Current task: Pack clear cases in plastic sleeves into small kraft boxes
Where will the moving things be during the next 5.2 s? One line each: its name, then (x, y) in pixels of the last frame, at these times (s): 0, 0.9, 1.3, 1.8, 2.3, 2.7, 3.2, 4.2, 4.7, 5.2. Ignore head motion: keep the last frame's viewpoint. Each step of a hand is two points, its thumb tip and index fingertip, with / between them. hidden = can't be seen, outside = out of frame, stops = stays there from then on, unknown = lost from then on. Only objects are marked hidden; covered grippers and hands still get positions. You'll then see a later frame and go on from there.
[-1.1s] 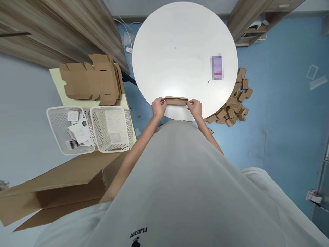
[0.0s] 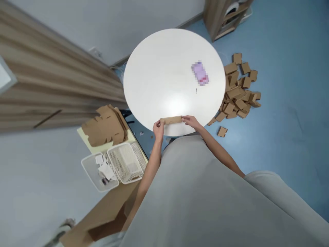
small folded kraft box: (172, 120) (241, 95) (241, 95) hidden hidden hidden hidden hidden hidden hidden
clear hinged plastic case: (132, 168) (132, 168) (132, 168) (132, 168) (133, 164) (127, 172) (147, 137) (161, 116) (160, 113) (160, 112)
left hand: (163, 121)/(161, 120) (220, 112)/(221, 109) (173, 131)/(174, 131) (159, 160)/(158, 159) (149, 173)/(149, 171) (123, 172)/(124, 160) (150, 138)/(146, 123) (154, 130)/(169, 123) (137, 154)/(149, 142) (125, 175)/(134, 160)
right hand: (182, 119)/(181, 118) (224, 116)/(221, 117) (185, 124)/(185, 124) (137, 163)/(137, 160) (134, 165)/(132, 161) (132, 171)/(136, 165) (151, 150)/(155, 136) (159, 118)/(163, 116) (157, 111)/(157, 110) (110, 173)/(108, 166)

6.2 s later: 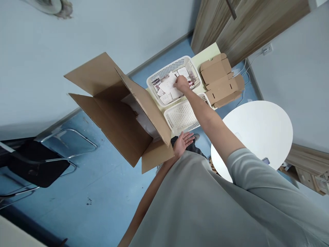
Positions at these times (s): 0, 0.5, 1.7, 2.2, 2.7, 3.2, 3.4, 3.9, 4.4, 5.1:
clear hinged plastic case: (236, 137) (236, 137) (236, 137) (236, 137) (236, 137) (236, 137) (236, 137) (236, 137) (230, 138) (231, 147)
white nail card: hidden (172, 79) (230, 129) hidden hidden hidden hidden hidden hidden hidden
card of red press-on nails: (191, 83) (191, 83) hidden hidden (187, 84) (217, 116) (231, 143) (237, 152) (227, 141) (231, 147)
left hand: (183, 129)/(191, 131) (182, 138)/(189, 138) (219, 135)/(218, 133) (195, 131)/(195, 129) (189, 131)/(189, 129) (203, 125)/(204, 126) (223, 135)/(223, 136) (231, 148)/(230, 145) (222, 136)/(223, 131) (232, 142)/(231, 140)

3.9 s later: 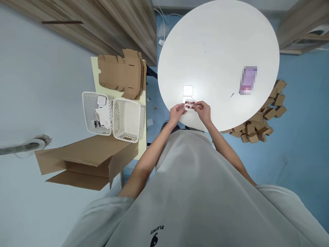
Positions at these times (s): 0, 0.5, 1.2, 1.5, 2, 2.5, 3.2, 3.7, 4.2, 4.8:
clear hinged plastic case: (188, 95) (187, 96) (190, 103) (190, 102) (188, 101) hidden hidden (187, 103) stops
translucent white plastic sleeve: (108, 151) (108, 151) (108, 151) (108, 151) (108, 151) (108, 151) (112, 149) (73, 168) (47, 132) (194, 95)
left hand: (185, 107)/(184, 104) (180, 102)/(179, 96) (186, 99)/(187, 97) (191, 104)/(184, 95) (178, 100)/(172, 96) (140, 146)/(140, 132) (92, 186)/(92, 174) (87, 186)/(86, 175) (70, 175)/(78, 161) (171, 89)/(169, 95)
right hand: (194, 105)/(195, 105) (189, 101)/(192, 100) (195, 100)/(195, 100) (194, 102)/(196, 99) (191, 103)/(194, 98) (104, 119)/(109, 105) (85, 160)/(93, 152) (53, 176)/(54, 173) outside/(8, 126) (212, 102)/(215, 100)

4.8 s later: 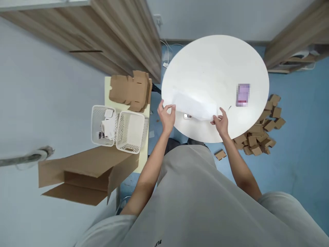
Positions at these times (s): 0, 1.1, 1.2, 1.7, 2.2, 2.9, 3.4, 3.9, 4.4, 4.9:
clear hinged plastic case: (188, 116) (188, 116) (188, 116) (188, 116) (188, 113) (202, 119) (202, 122) stops
card of red press-on nails: (188, 116) (188, 116) (188, 116) (188, 116) (188, 113) (202, 119) (203, 122) stops
translucent white plastic sleeve: (194, 107) (206, 76) (203, 73) (204, 83) (204, 84) (207, 90) (206, 93) (206, 94) (203, 96) (203, 99)
left hand: (174, 102)/(172, 107) (193, 114)/(195, 112) (193, 116)/(198, 112) (199, 117)/(201, 114) (189, 118)/(190, 109) (201, 124)/(204, 115) (201, 127)/(205, 118) (198, 121)/(196, 121) (194, 123)/(195, 122) (197, 120)/(196, 125)
right hand: (212, 113)/(214, 112) (207, 78)/(207, 84) (205, 76)/(204, 82) (197, 106)/(201, 107) (205, 108)/(202, 109) (216, 108)/(214, 114) (210, 119)/(210, 122) (209, 121)/(210, 121) (204, 122)/(206, 123) (203, 121)/(205, 123)

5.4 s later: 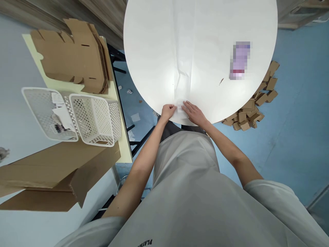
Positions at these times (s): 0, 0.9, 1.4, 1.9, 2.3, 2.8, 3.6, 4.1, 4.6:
translucent white plastic sleeve: (184, 74) (182, 76) (182, 75) (178, 77) (177, 73) (178, 86) (177, 80) (177, 84) (171, 73)
left hand: (176, 107)/(176, 110) (175, 98)/(177, 101) (181, 107)/(185, 95) (178, 101)/(177, 105) (180, 100)/(184, 91) (179, 113)/(181, 103) (181, 106)/(181, 93) (177, 108)/(178, 99) (177, 91)/(177, 84)
right hand: (188, 116)/(180, 106) (184, 93)/(188, 90) (184, 106)/(183, 98) (184, 96)/(185, 95) (184, 97)/(180, 92) (186, 112)/(183, 105) (185, 105)/(180, 95) (185, 106)/(182, 100) (182, 88)/(177, 85)

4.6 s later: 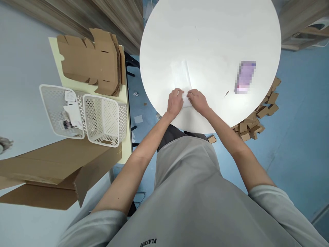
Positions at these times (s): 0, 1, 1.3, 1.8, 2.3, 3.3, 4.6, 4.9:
translucent white plastic sleeve: (182, 84) (184, 92) (183, 95) (182, 101) (161, 91) (176, 102) stops
flat kraft box blank: (89, 61) (89, 61) (89, 61) (89, 61) (89, 61) (93, 60) (210, 69) (210, 79)
left hand: (184, 99)/(184, 93) (181, 97)/(185, 94) (181, 111)/(185, 99) (176, 101)/(175, 106) (157, 98)/(158, 102) (117, 108)/(121, 105) (189, 87)/(190, 89) (190, 101)/(190, 91)
right hand: (189, 97)/(185, 94) (187, 95)/(183, 92) (187, 109)/(184, 99) (186, 102)/(189, 97) (155, 92)/(156, 85) (120, 91)/(122, 79) (192, 104)/(191, 103) (220, 90)/(221, 84)

